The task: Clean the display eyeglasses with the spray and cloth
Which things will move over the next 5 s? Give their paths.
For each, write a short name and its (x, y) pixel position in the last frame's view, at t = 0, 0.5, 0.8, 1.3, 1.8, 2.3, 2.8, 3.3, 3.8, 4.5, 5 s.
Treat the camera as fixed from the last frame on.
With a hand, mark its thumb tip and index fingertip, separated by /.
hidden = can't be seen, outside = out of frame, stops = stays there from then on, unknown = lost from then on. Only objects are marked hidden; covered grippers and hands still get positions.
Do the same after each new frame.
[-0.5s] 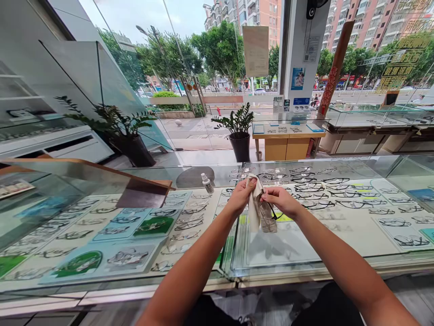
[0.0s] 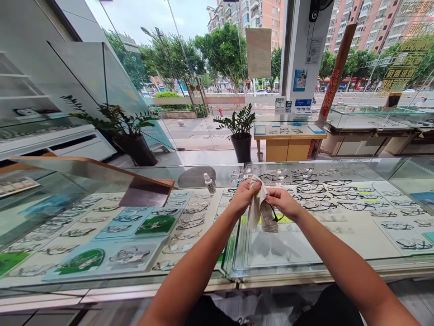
black browline eyeglasses: (267, 199) (267, 198) (271, 189) (283, 180) (286, 179) (282, 181) (276, 187) (276, 189) (276, 187) (264, 138) (263, 139)
beige cleaning cloth: (260, 203) (261, 202) (262, 199) (262, 197) (268, 229) (276, 234) stops
left hand: (261, 183)/(260, 188) (263, 183)/(260, 187) (256, 176)/(259, 183) (257, 178)/(259, 181) (278, 202)/(277, 209) (266, 187)/(261, 189) (254, 179)/(249, 183) (271, 194)/(262, 171) (271, 193)/(262, 174) (258, 146)/(224, 124) (259, 149)/(226, 132)
right hand: (264, 197)/(265, 202) (262, 197)/(265, 201) (268, 189)/(268, 195) (281, 179)/(280, 185) (286, 175)/(285, 182) (282, 180)/(281, 185) (273, 190)/(276, 195) (276, 192)/(280, 197) (279, 184)/(279, 193) (287, 163)/(302, 123) (288, 156)/(299, 129)

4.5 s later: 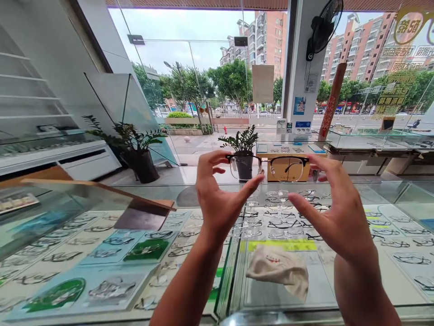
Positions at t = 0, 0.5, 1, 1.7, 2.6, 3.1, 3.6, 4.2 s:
left hand: (262, 174)/(230, 154) (262, 178)/(231, 161) (258, 179)/(240, 158) stops
right hand: (290, 193)/(303, 155) (291, 186)/(301, 159) (297, 181)/(305, 158) (297, 182)/(303, 162) stops

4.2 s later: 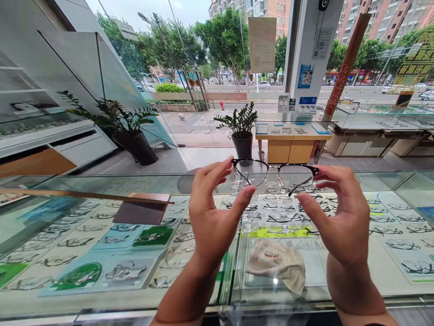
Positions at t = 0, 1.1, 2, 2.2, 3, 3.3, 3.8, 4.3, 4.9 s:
left hand: (252, 186)/(234, 159) (256, 189)/(229, 165) (258, 183)/(241, 159) (259, 181)/(239, 159) (260, 181)/(237, 156) (259, 179)/(236, 155) (258, 180)/(226, 157) (260, 184)/(229, 159) (266, 189)/(236, 161)
right hand: (300, 192)/(311, 170) (295, 187)/(303, 163) (296, 185)/(311, 163) (296, 185)/(309, 162) (293, 184)/(306, 159) (290, 188)/(307, 161) (297, 186)/(305, 160) (307, 183)/(307, 164) (320, 175)/(308, 172)

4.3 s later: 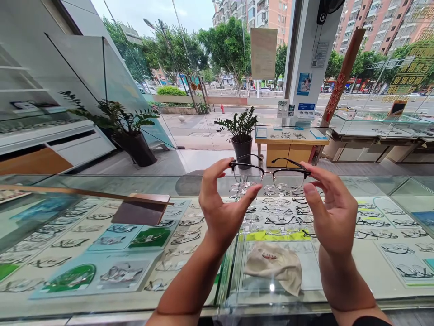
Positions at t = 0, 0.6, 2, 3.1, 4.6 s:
black browline eyeglasses: (269, 172) (276, 178) (271, 182) (268, 177) (281, 210)
left hand: (259, 186)/(230, 161) (264, 190)/(237, 163) (264, 194)/(231, 168) (259, 184)/(234, 162) (288, 197)/(289, 209)
right hand: (303, 184)/(303, 167) (315, 178)/(304, 175) (311, 173)/(304, 175) (304, 168)/(299, 172) (293, 225)/(284, 223)

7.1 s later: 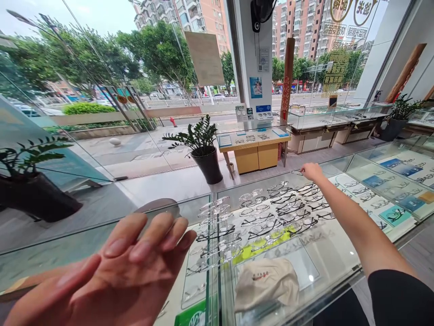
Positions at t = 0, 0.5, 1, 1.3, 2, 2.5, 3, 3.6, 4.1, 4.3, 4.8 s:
thin metal-frame eyeglasses: hidden (288, 178) (247, 213) (246, 214) (243, 218) (247, 219) (251, 216) (240, 208) (247, 206) (255, 207) (279, 197)
small clear spray bottle: (165, 241) (165, 241) (165, 241) (165, 241) (165, 241) (165, 241) (165, 241) (165, 241) (165, 241) (165, 241) (166, 230)
right hand: (303, 171)/(300, 172) (291, 177)/(286, 177) (254, 212)/(243, 208) (253, 217)/(243, 214) (252, 220)/(241, 219) (246, 221)/(249, 219) (252, 219)/(256, 219) (256, 213)/(260, 214) (261, 210)/(262, 210) (263, 212)/(263, 209) (285, 194)/(282, 194)

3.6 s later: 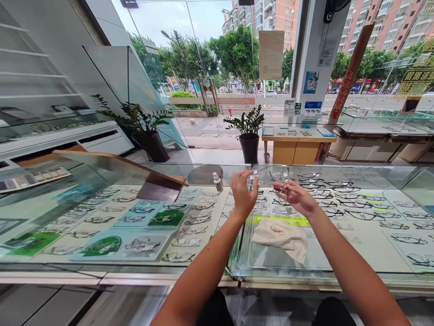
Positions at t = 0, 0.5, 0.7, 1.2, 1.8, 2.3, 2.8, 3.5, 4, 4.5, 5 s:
thin metal-frame eyeglasses: (271, 178) (278, 177) (285, 179) (309, 177) (304, 178) (283, 190) (276, 195) (276, 195) (285, 188) stops
small clear spray bottle: (218, 182) (218, 182) (218, 182) (217, 178) (229, 176) (256, 187) (260, 191) (261, 190) (271, 198) (264, 191) (213, 180)
left hand: (257, 179)/(256, 174) (279, 198)/(281, 192) (278, 195)/(278, 192) (224, 175)/(205, 170) (234, 171)/(231, 175) (245, 170)/(257, 189) (267, 184)/(264, 192) (267, 184)/(265, 190) (281, 197)/(276, 199) (271, 189)/(267, 191) (220, 182)/(213, 177)
right hand: (284, 185)/(287, 188) (289, 182)/(290, 185) (291, 184)/(290, 184) (315, 175)/(312, 176) (303, 177)/(304, 178) (281, 191)/(280, 193) (274, 197)/(273, 200) (274, 198)/(274, 200) (283, 188)/(282, 190) stops

